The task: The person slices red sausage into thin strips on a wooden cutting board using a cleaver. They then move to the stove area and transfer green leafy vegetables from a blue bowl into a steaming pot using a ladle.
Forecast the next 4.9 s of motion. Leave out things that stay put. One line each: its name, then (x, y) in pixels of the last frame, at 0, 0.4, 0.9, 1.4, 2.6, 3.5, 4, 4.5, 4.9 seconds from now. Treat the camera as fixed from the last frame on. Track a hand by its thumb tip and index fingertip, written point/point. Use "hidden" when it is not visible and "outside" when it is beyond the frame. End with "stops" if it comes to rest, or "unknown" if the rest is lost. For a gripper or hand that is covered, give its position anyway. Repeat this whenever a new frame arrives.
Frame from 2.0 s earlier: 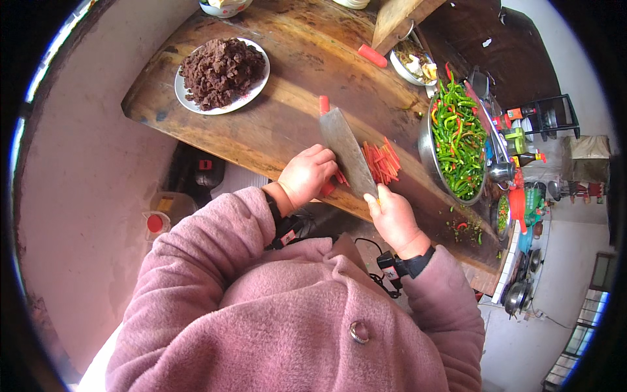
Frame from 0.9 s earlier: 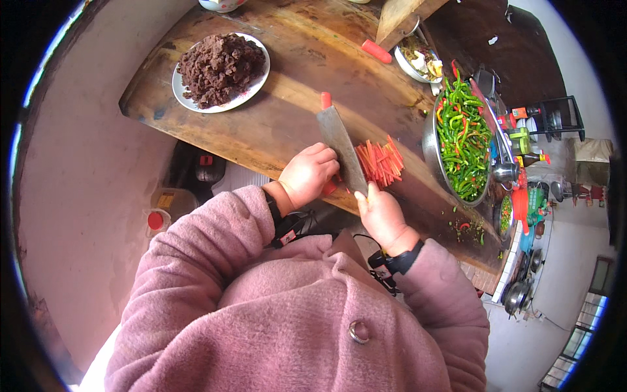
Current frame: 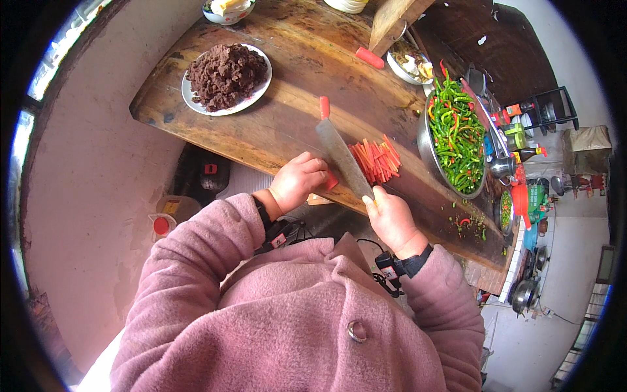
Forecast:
cleaver with yellow handle: (347, 165) (343, 166) (338, 162) (338, 161) (336, 166) (333, 162) (337, 158) (340, 169) (380, 154)
left hand: (318, 185)/(329, 178) (322, 183)/(331, 175) (322, 182)/(329, 175) (324, 184)/(329, 177) (320, 183)/(325, 178) (319, 185)/(324, 178) (319, 182)/(323, 177) (305, 165)/(308, 161) (305, 166)/(307, 162)
right hand: (365, 197)/(373, 200) (363, 199)/(371, 203) (359, 197)/(367, 201) (356, 196)/(366, 200) (354, 198)/(364, 200) (350, 196)/(361, 197) (351, 192)/(363, 193) (356, 202)/(364, 208) (389, 189)/(394, 193)

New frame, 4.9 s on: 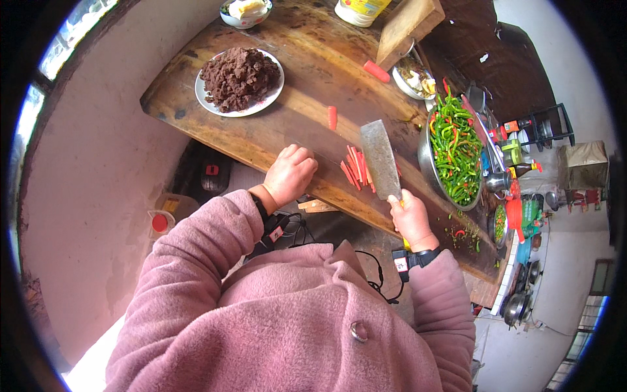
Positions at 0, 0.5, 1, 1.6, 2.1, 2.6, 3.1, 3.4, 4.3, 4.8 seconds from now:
cleaver with yellow handle: (382, 165) (380, 181) (389, 199) (394, 206) (393, 196) (368, 189) (374, 177) (368, 179) (356, 181) (346, 173)
flat red sausage piece: (332, 118) (332, 118) (332, 118) (332, 118) (332, 118) (329, 135) (325, 152) (323, 162) (341, 182) (342, 184)
pile of red sausage strips: (359, 169) (382, 175) (392, 169) (384, 167) (370, 166) (383, 167) (387, 167) (388, 168) (378, 168) (378, 168)
left hand: (311, 172)/(313, 169) (314, 170)/(326, 166) (365, 187)/(371, 187) (368, 200)/(390, 203) (322, 144)/(332, 138) (320, 136)/(333, 125) (328, 133)/(329, 124) (313, 159)/(317, 158) (330, 179)/(336, 175) (330, 181)/(336, 177)
right hand: (389, 198)/(394, 202) (403, 213)/(405, 198) (403, 222)/(400, 210) (407, 226)/(404, 215) (418, 229)/(420, 219) (391, 227)/(389, 216) (392, 213)/(392, 205) (388, 217)/(387, 208) (373, 214)/(381, 215) (359, 207)/(366, 209)

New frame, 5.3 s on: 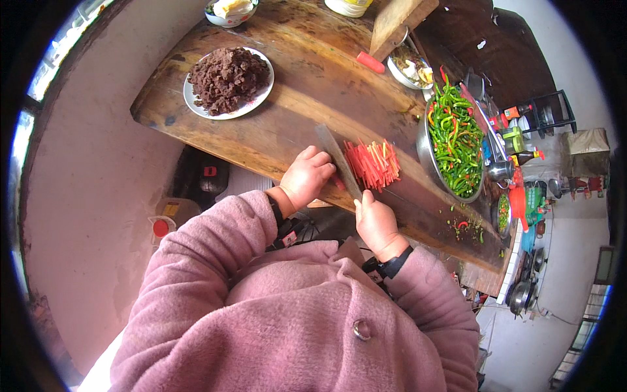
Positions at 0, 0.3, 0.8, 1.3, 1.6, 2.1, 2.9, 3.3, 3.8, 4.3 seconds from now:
cleaver with yellow handle: (341, 168) (345, 169) (344, 165) (342, 164) (343, 168) (354, 157) (396, 158) (398, 166) (391, 165) (388, 156)
right hand: (356, 201)/(364, 205) (363, 204)/(372, 205) (362, 202)/(371, 202) (360, 199)/(369, 201) (360, 202)/(369, 203) (367, 194)/(377, 197) (408, 197)/(412, 188) (410, 208)/(413, 188) (407, 188)/(401, 181) (408, 143)/(404, 128)

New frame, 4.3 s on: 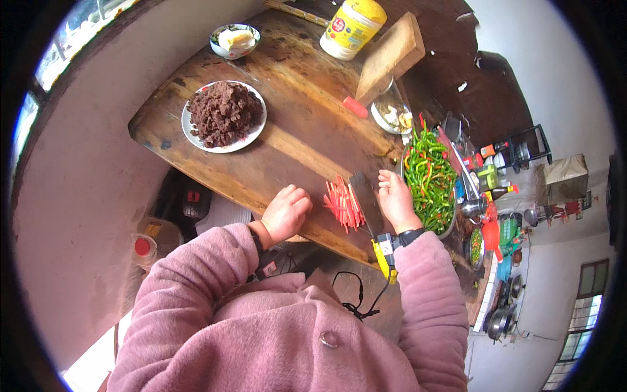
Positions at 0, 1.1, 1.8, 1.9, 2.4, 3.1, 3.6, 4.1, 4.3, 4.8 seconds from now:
cleaver with yellow handle: (367, 206) (367, 206) (367, 206) (367, 206) (368, 206) (365, 214) (360, 213) (354, 214) (370, 211) (374, 214)
thick red sausage chunk: (356, 107) (349, 126) (295, 182) (292, 190) (307, 204) (303, 207) (304, 207) (305, 207) (305, 208) (336, 221)
pile of red sausage strips: (344, 204) (344, 204) (344, 204) (344, 204) (344, 204) (344, 204) (365, 201) (375, 203) (366, 198) (366, 198)
left hand: (300, 214)/(306, 211) (262, 197)/(261, 191) (269, 189)/(284, 170) (272, 198)/(290, 177) (298, 212)/(311, 198) (294, 212)/(308, 201) (294, 212)/(309, 200) (294, 212)/(310, 200) (294, 212)/(310, 201) (327, 224)/(354, 211)
right hand: (384, 185)/(382, 171) (358, 123)/(365, 110) (292, 194)/(302, 175) (317, 203)/(325, 187) (367, 248)/(378, 227) (371, 249)/(369, 243) (371, 241)/(371, 233) (362, 242)/(358, 235) (374, 240)/(371, 234) (374, 243)/(371, 239)

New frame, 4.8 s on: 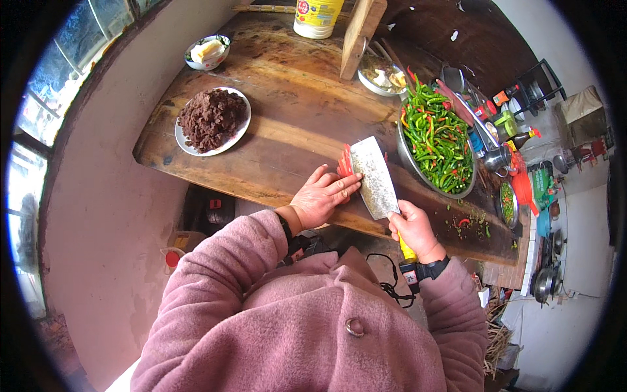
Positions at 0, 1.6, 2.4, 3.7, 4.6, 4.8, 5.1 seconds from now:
cleaver with yellow handle: (375, 181) (356, 185) (337, 185) (334, 185) (316, 179) (322, 176) (333, 188)
thick red sausage chunk: (343, 197) (324, 193) stops
left hand: (336, 202)/(359, 184) (313, 202)/(325, 187) (311, 202)/(323, 188) (310, 204)/(319, 192) stops
right hand: (388, 213)/(385, 210) (378, 217)/(380, 209) (374, 218)/(376, 208) (368, 224)/(377, 221) (344, 216)/(353, 212) (353, 216)/(362, 213) (368, 227)/(376, 221)

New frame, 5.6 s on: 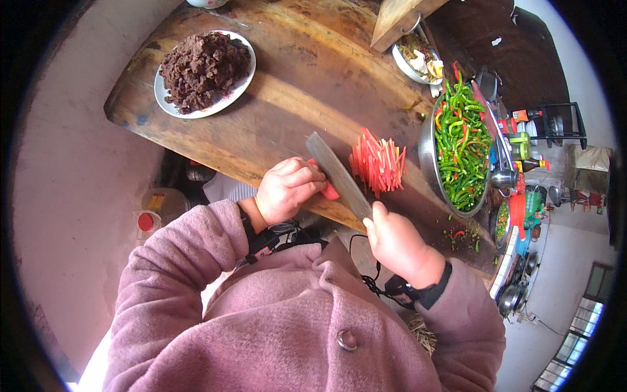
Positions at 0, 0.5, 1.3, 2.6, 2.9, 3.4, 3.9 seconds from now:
cleaver with yellow handle: (341, 179) (337, 171) (343, 186) (344, 187) (340, 184) (320, 164) (341, 175)
right hand: (364, 222)/(375, 215) (359, 216)/(369, 214) (366, 231)/(379, 224) (368, 229)/(379, 221) (363, 224)/(374, 216) (335, 203)/(346, 197) (363, 218)/(372, 205)

